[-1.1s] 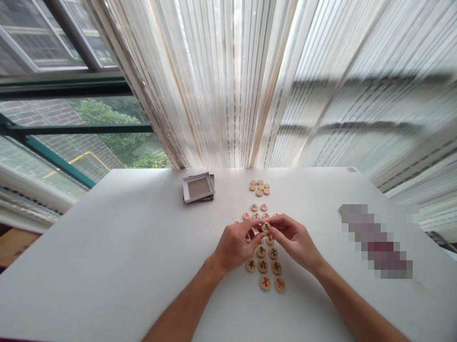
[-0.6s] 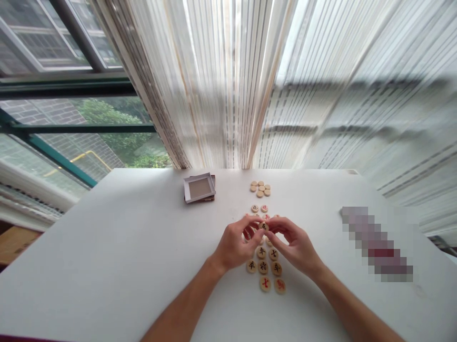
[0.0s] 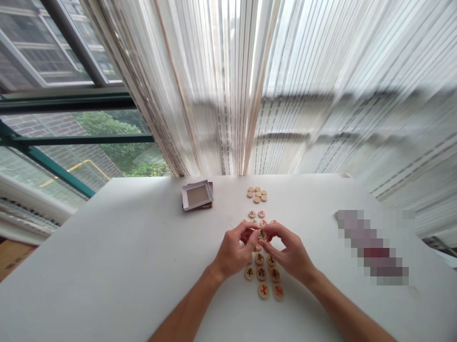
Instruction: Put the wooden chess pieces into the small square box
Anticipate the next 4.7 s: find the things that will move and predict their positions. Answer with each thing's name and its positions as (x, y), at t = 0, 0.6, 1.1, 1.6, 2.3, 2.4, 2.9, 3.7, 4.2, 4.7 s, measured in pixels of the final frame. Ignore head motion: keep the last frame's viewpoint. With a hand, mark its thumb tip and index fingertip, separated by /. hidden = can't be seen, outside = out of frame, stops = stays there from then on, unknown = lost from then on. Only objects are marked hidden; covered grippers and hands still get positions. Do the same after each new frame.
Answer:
round wooden chess piece with black character: (262, 235) (288, 213) (272, 219) (259, 231) (260, 232) (261, 231) (260, 232) (260, 233) stops
left hand: (260, 234)/(262, 229) (251, 226)/(252, 222) (254, 228)/(255, 224) (262, 235)/(260, 233) (260, 238)/(260, 227) (260, 239)/(261, 228) (260, 235)/(258, 234) (260, 234)/(259, 233) (260, 238)/(261, 230) (259, 235)/(261, 232)
right hand: (262, 241)/(261, 231) (290, 210)/(293, 206) (275, 222)/(274, 214) (262, 242)/(258, 232) (264, 239)/(260, 228) (263, 239)/(260, 227) (261, 243)/(258, 235) stops

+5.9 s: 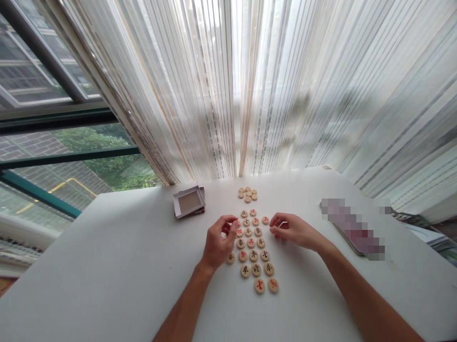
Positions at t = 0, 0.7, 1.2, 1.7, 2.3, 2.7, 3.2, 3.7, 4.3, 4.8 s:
round wooden chess piece with red character: (241, 195) (241, 195) (241, 195) (241, 195) (241, 195) (242, 194) (248, 225) (247, 236) (247, 236) (257, 229)
left hand: (238, 223)/(239, 220) (235, 221)/(236, 219) (228, 217)/(229, 216) (228, 218)/(228, 216) (241, 199)/(240, 195) (242, 195)/(241, 194) (249, 231)/(248, 225) (248, 236)/(249, 231) (245, 236)/(247, 234) (256, 228)/(256, 223)
right hand: (270, 228)/(271, 230) (269, 228)/(272, 229) (268, 228)/(275, 230) (269, 225)/(275, 229) (274, 211)/(278, 217) (278, 207)/(280, 214) (256, 237)/(251, 228) (253, 241)/(249, 235) (255, 244)/(247, 234) (257, 234)/(259, 228)

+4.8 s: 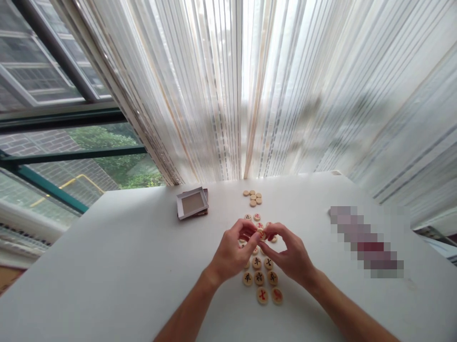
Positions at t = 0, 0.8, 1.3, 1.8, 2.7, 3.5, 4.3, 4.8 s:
round wooden chess piece with red character: (261, 235) (255, 240) (256, 238) (259, 239) (260, 243) (260, 242) (259, 240) (257, 244)
left hand: (261, 234)/(260, 228) (257, 241)/(256, 238) (255, 243)/(258, 233) (257, 248)/(260, 235) (261, 251)/(261, 236) (259, 244)/(258, 237) (256, 242)/(260, 234) (258, 242)/(259, 241)
right hand: (262, 240)/(264, 234) (259, 247)/(258, 241) (260, 244)/(259, 239) (263, 240)/(263, 240) (265, 240)/(266, 240) (261, 251)/(260, 243) (261, 248)/(261, 239) (259, 251)/(259, 245)

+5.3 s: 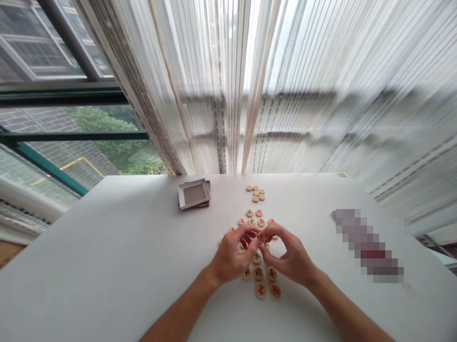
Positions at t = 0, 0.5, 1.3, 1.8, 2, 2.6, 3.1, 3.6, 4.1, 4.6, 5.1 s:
round wooden chess piece with red character: (261, 238) (260, 238) (260, 235) (263, 236) (261, 239) (284, 216) (286, 224) (281, 249) (278, 246) stops
left hand: (259, 241)/(263, 230) (257, 237)/(261, 234) (258, 238)/(260, 231) (263, 248)/(265, 235) (262, 248)/(265, 236) (249, 230)/(250, 224) (240, 221)/(241, 217) (239, 221)/(241, 217) (240, 222)/(241, 218) stops
right hand: (264, 246)/(263, 238) (261, 245)/(261, 238) (265, 243)/(261, 235) (263, 240)/(265, 238) (262, 239)/(265, 238) (285, 220)/(283, 214) (284, 224)/(284, 223) (281, 249)/(286, 246) (276, 243)/(287, 248) (276, 243)/(289, 246) (280, 238)/(293, 242)

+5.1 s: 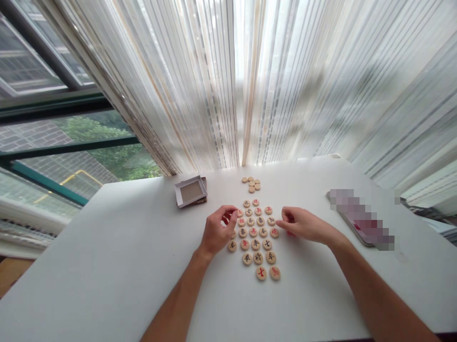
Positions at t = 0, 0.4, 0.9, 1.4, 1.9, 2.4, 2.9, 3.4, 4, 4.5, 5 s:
round wooden chess piece with red character: (244, 180) (244, 180) (244, 180) (245, 177) (253, 214) (250, 225) stops
left hand: (237, 213)/(239, 211) (237, 212)/(238, 211) (246, 190)/(246, 187) (247, 181)/(247, 178) (254, 219)/(253, 212) (252, 226)/(256, 223) (254, 231)/(253, 222) (251, 228)/(252, 223) (251, 227)/(252, 225) (254, 232)/(252, 224) (255, 229)/(251, 226)
right hand: (277, 223)/(290, 225) (275, 224)/(289, 227) (274, 220)/(289, 224) (281, 201)/(291, 210) (266, 219)/(261, 214) (257, 231)/(254, 226) (260, 229)/(253, 222) (258, 234)/(250, 223) (258, 236)/(251, 226) (259, 234)/(252, 224) (257, 236)/(252, 230)

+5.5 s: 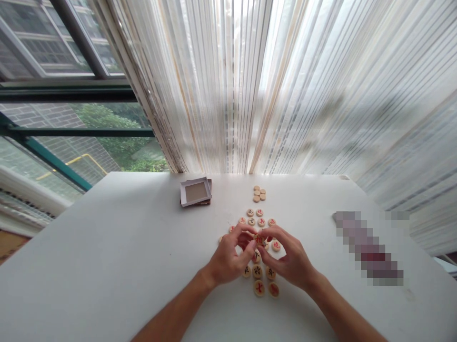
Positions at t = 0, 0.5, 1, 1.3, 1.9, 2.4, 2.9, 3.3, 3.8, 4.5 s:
left hand: (258, 243)/(258, 236) (258, 241)/(258, 237) (261, 248)/(260, 236) (263, 252)/(262, 239) (258, 243)/(258, 234) (260, 241)/(255, 237) (260, 243)/(255, 237) (259, 243)/(258, 235) (257, 240)/(256, 233) (256, 240)/(257, 233)

